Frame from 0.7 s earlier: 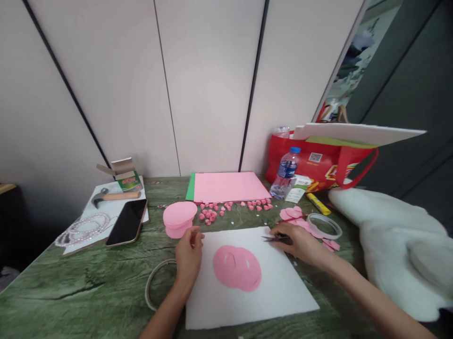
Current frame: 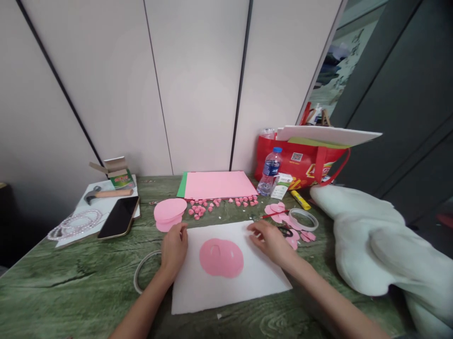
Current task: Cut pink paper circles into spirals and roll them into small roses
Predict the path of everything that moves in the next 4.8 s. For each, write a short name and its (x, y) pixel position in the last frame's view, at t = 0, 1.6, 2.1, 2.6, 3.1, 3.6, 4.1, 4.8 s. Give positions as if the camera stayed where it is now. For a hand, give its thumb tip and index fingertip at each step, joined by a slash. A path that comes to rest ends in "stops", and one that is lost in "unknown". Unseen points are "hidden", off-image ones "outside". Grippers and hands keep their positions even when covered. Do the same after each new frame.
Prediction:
white foam board: (228, 266) (221, 258) (246, 291) (325, 276) (362, 255) (355, 248) (351, 241) (286, 261)
pink paper spiral: (214, 256) (246, 229) (270, 255) hidden hidden hidden hidden (302, 244)
pink paper spiral: (230, 260) (259, 244) (295, 282) hidden hidden hidden hidden (319, 281)
left hand: (184, 230)/(189, 226) (186, 222)/(186, 228) (193, 220)/(203, 231) (227, 267)/(223, 247) (273, 230)/(272, 215) (267, 227)/(258, 213) (296, 270)/(278, 239) (233, 229)/(240, 225)
right hand: (254, 237)/(248, 232) (253, 232)/(250, 230) (279, 268)/(276, 271) (308, 277)/(300, 270) (344, 263)/(324, 248) (339, 258)/(325, 245) (328, 253)/(315, 240) (303, 262)/(299, 264)

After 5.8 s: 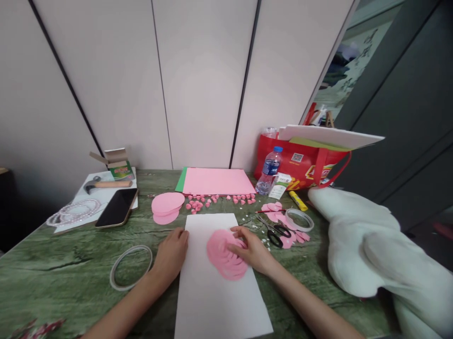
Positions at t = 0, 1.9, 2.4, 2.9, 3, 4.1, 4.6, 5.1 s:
white foam board: (218, 275) (215, 257) stops
pink paper spiral: (223, 249) (197, 225) (197, 222) (211, 218) (215, 218) (206, 229) (212, 229) (220, 239)
pink paper spiral: (233, 263) (221, 232) stops
left hand: (183, 241)/(190, 240) (201, 219)/(200, 217) (197, 214)/(200, 216) (203, 222)/(203, 215) (201, 221)/(200, 212) (193, 217)/(200, 218) (207, 220)/(210, 230) (210, 228)/(212, 225)

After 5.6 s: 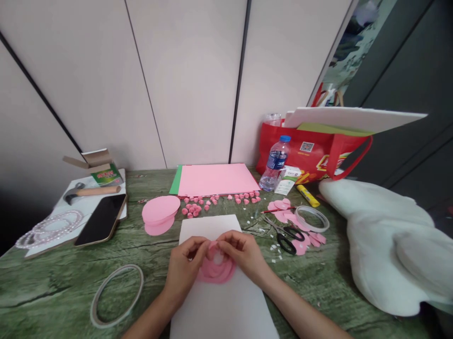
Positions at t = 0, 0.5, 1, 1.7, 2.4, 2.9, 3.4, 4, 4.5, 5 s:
pink paper spiral: (215, 262) (215, 261) (212, 262) (220, 273) (210, 264) (210, 260) (213, 260) stops
left hand: (211, 244)/(213, 250) (211, 243)/(210, 249) (210, 244)/(207, 249) (210, 244)/(216, 260) unknown
right hand: (219, 242)/(217, 245) (221, 241)/(213, 249) (219, 249)/(212, 246) (219, 244)/(213, 247) (219, 246)/(218, 251) (220, 243)/(215, 243) (217, 250)/(218, 246) (219, 247)/(218, 230) stops

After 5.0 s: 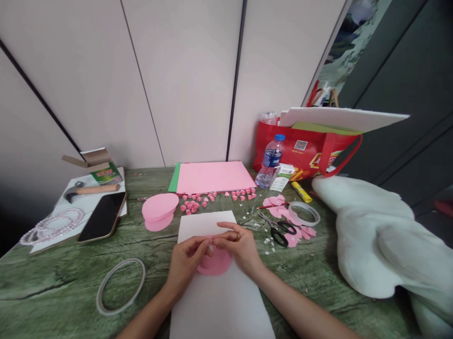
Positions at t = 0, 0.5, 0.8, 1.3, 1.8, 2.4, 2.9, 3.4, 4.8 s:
pink paper spiral: (211, 255) (212, 258) (211, 258) (212, 245) (213, 244) (212, 257) (208, 258) (207, 257) (204, 257)
left hand: (210, 242)/(214, 243) (213, 246)/(217, 252) (214, 248)/(219, 255) (222, 261)/(230, 262) (217, 255)/(224, 256) (211, 244)/(219, 253) (211, 241)/(218, 247) (212, 246)/(210, 254) (205, 239)/(208, 249)
right hand: (215, 241)/(218, 225) (212, 250)/(218, 228) (212, 254)/(216, 228) (208, 269)/(208, 234) (210, 265)/(206, 235) (214, 248)/(205, 242) (217, 245)/(210, 241) (213, 249)/(205, 244) unknown

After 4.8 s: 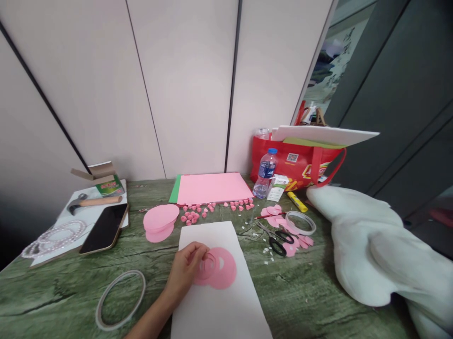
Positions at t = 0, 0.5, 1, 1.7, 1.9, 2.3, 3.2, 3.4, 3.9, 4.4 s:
pink paper spiral: (206, 266) (209, 267) (209, 270) (213, 262) (213, 262) (209, 259) stops
left hand: (207, 247)/(210, 257) (207, 248)/(208, 263) (211, 250)/(214, 265) (212, 250)/(217, 254) (210, 250)/(216, 252) (209, 248)/(214, 250) (209, 249)/(213, 261) (208, 247)/(213, 256) (208, 248)/(214, 247) (209, 248)/(215, 247)

